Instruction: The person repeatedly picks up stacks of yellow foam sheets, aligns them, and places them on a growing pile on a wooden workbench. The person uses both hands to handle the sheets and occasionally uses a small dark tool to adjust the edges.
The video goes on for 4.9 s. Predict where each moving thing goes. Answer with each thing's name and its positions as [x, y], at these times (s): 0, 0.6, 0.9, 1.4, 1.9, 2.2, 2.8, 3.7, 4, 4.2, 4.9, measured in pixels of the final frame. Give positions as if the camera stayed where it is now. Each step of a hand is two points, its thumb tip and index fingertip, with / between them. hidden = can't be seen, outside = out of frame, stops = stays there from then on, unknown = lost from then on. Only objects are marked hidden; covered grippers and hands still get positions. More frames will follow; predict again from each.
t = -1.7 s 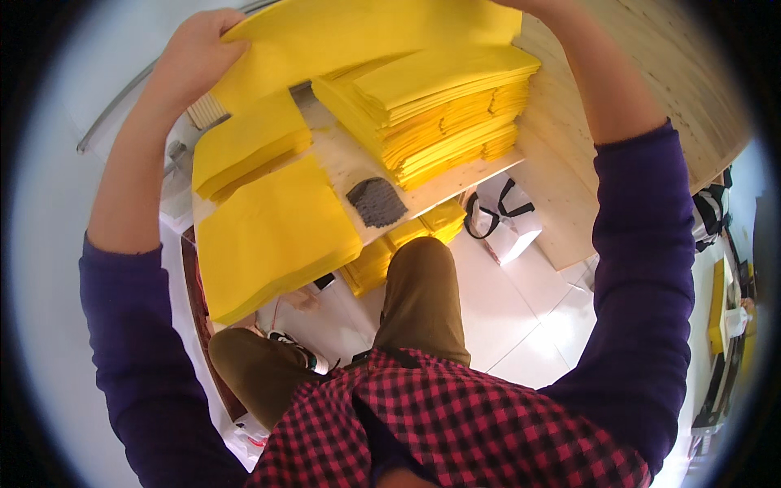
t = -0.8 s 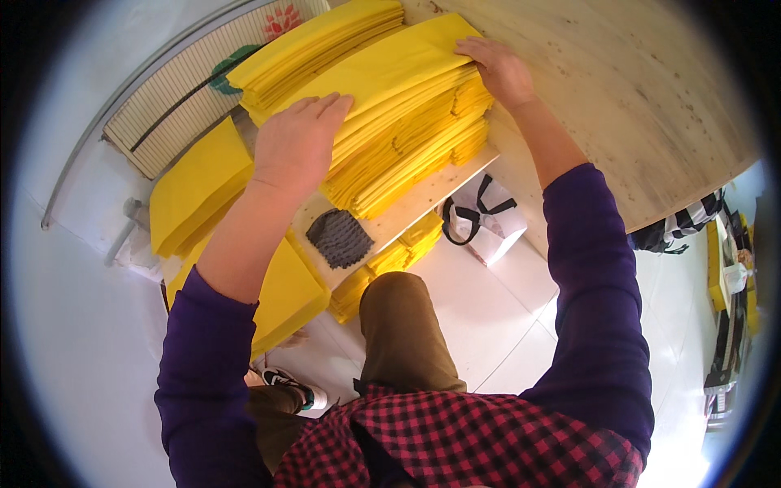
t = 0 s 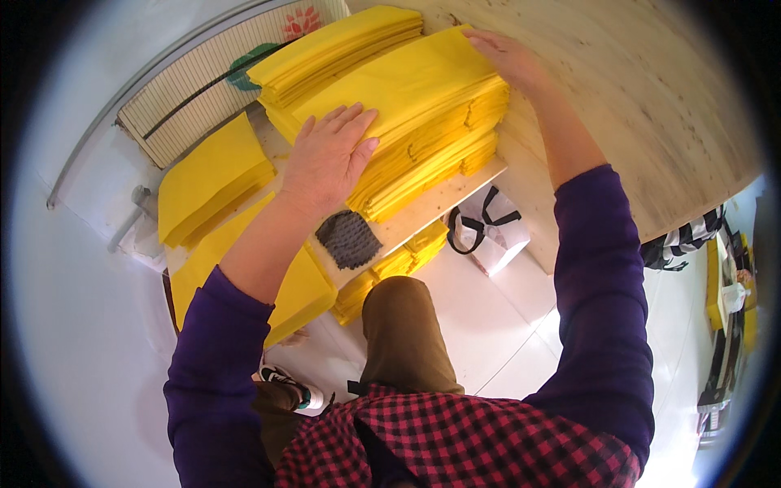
bundle of folded yellow sheets: [409, 83] [393, 89] [390, 91] [396, 88] stops
stack of wide yellow sheets: [283, 290] [283, 290] [283, 290] [283, 290] [283, 290] [283, 290] [283, 290] [283, 290] [234, 298] [217, 313] [204, 319]
left hand: [373, 142]/[368, 113] [364, 144]/[363, 118] [367, 146]/[365, 120] [315, 96]/[314, 80] [205, 229]/[204, 199] [182, 382]/[174, 367] [215, 396]/[199, 385] [198, 371]/[187, 358] [199, 367]/[188, 356] [203, 364]/[195, 353] [197, 335]/[194, 331]
right hand: [473, 45]/[464, 34] [428, 53]/[439, 40] [431, 55]/[440, 39] [432, 41]/[442, 24] [502, 95]/[496, 74] [431, 295]/[430, 269] [389, 329]/[387, 300] [327, 259]/[329, 241] [305, 223]/[314, 212] [297, 231]/[302, 227] [285, 263]/[280, 249]

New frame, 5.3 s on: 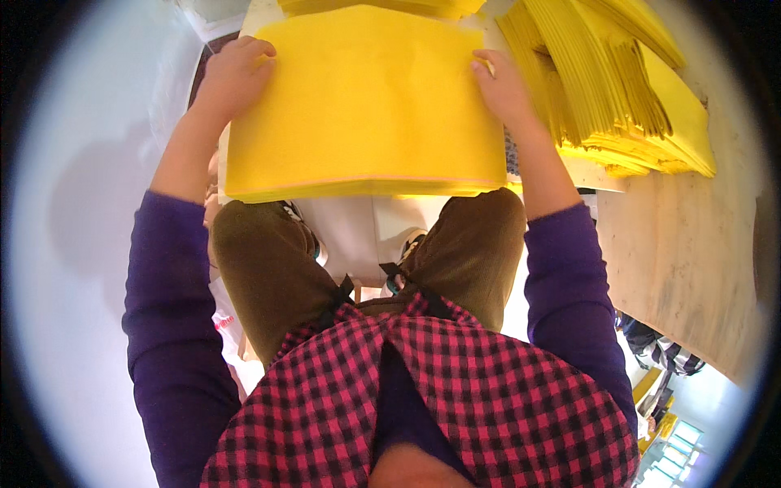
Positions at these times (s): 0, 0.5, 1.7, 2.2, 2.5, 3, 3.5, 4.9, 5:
left hand: [268, 64]/[268, 55] [256, 82]/[256, 75] [267, 92]/[272, 79] [254, 93]/[258, 85] [255, 115]/[260, 99] [264, 103]/[262, 95] [262, 104]/[262, 97] [252, 103]/[257, 99] [246, 93]/[253, 89]
right hand: [472, 67]/[474, 56] [470, 66]/[471, 58] [463, 75]/[466, 69] [470, 81]/[471, 72] [469, 115]/[472, 98] [465, 116]/[470, 99] [464, 116]/[465, 98] [456, 103]/[463, 86] [459, 92]/[464, 76]

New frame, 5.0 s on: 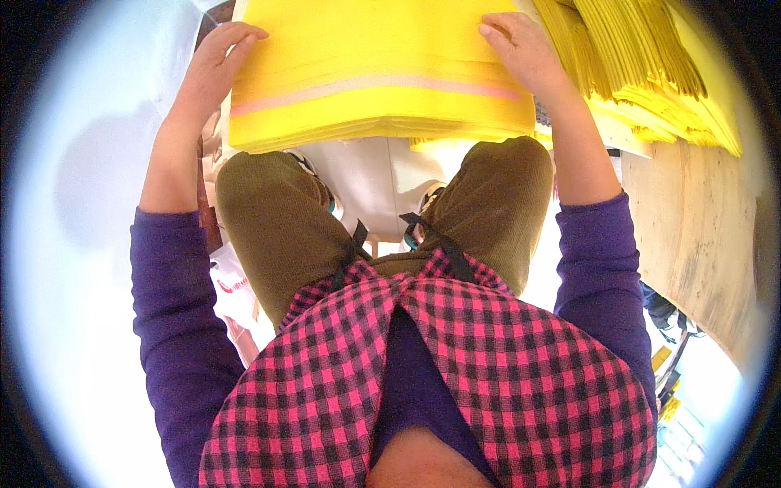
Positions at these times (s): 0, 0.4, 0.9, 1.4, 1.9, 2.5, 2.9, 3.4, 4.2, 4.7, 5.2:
stack of wide yellow sheets: [381, 51] [384, 50] [377, 45] [381, 53] [381, 50] [389, 34] [389, 35] [384, 37] [387, 37] stops
left hand: [249, 43]/[257, 39] [252, 56]/[259, 49] [240, 53]/[242, 46] [252, 72]/[254, 61] [240, 64]/[243, 51] [274, 67]/[280, 40] [269, 67]/[277, 49] [275, 69]/[277, 50] [271, 69]/[274, 56] [266, 68]/[271, 58] [266, 79]/[268, 67]
right hand: [481, 34]/[486, 21] [486, 57]/[491, 44] [492, 53]/[498, 40] [486, 69]/[492, 53] [502, 64]/[505, 48] [500, 67]/[502, 39] [500, 62]/[500, 43] [505, 55]/[505, 47] unknown

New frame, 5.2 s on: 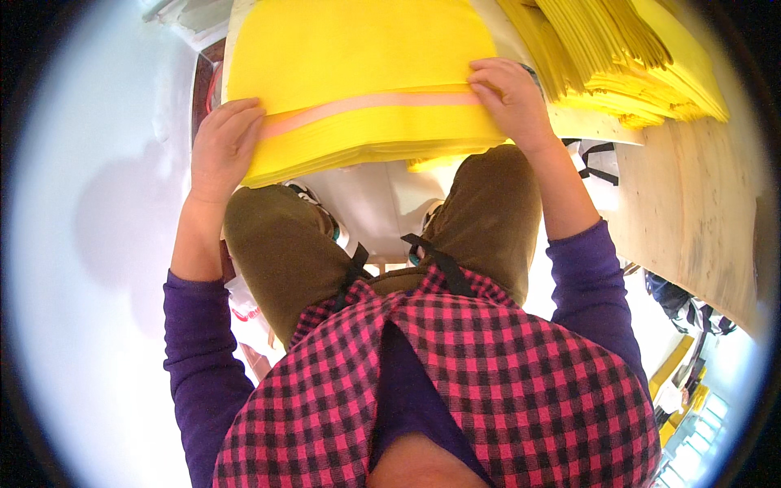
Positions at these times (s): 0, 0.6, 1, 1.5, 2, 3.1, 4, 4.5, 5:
left hand: [256, 120]/[257, 109] [255, 122]/[257, 112] [252, 124]/[255, 112] [251, 127]/[256, 116] [251, 130]/[255, 119] [214, 107]/[231, 90] [276, 143]/[261, 108] [300, 142]/[291, 102] [436, 60]/[451, 40]
right hand: [476, 84]/[477, 77] [504, 93]/[505, 83] [483, 97]/[484, 78] [460, 101]/[459, 84] [492, 90]/[491, 76] [505, 63]/[490, 54] [534, 159]/[528, 157] [511, 94]/[515, 79] [523, 94]/[519, 87]

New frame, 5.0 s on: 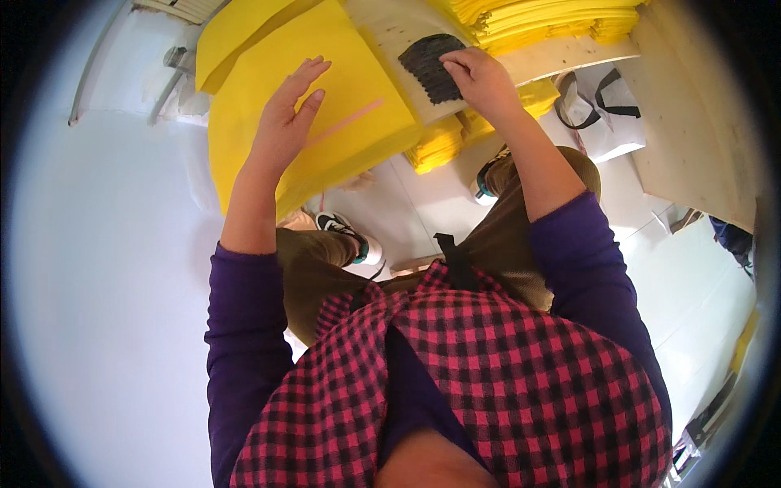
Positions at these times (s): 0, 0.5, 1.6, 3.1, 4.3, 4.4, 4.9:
stack of wide yellow sheets: [307, 104] [303, 112] [302, 117] stops
left hand: [318, 94]/[325, 68] [344, 110]/[342, 78] [360, 119]/[346, 76] [348, 120]/[341, 86] [350, 118]/[345, 82] [350, 117]/[347, 81] [353, 126]/[349, 79]
right hand: [446, 65]/[444, 59] [410, 89]/[409, 78] [397, 106]/[401, 71] [441, 81]/[452, 73] [391, 95]/[391, 92] [388, 92]/[389, 89] [370, 78]/[375, 76]

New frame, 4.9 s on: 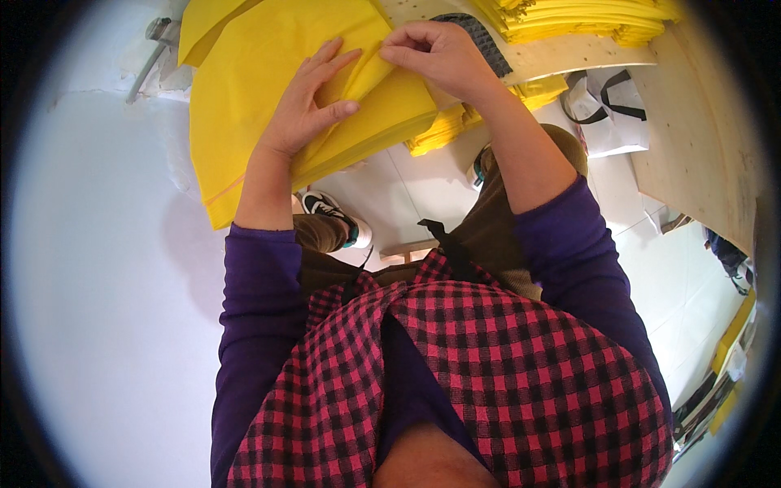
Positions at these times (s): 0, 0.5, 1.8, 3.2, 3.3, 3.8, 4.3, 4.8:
left hand: [359, 106]/[355, 53] [345, 102]/[350, 61] [341, 94]/[343, 66] stops
right hand: [383, 53]/[387, 51] [370, 43]/[374, 39] [414, 73]/[408, 60] [447, 45]/[455, 41] [448, 48]/[458, 43] [456, 46]/[454, 40] [422, 99]/[417, 88] [400, 69]/[405, 64]

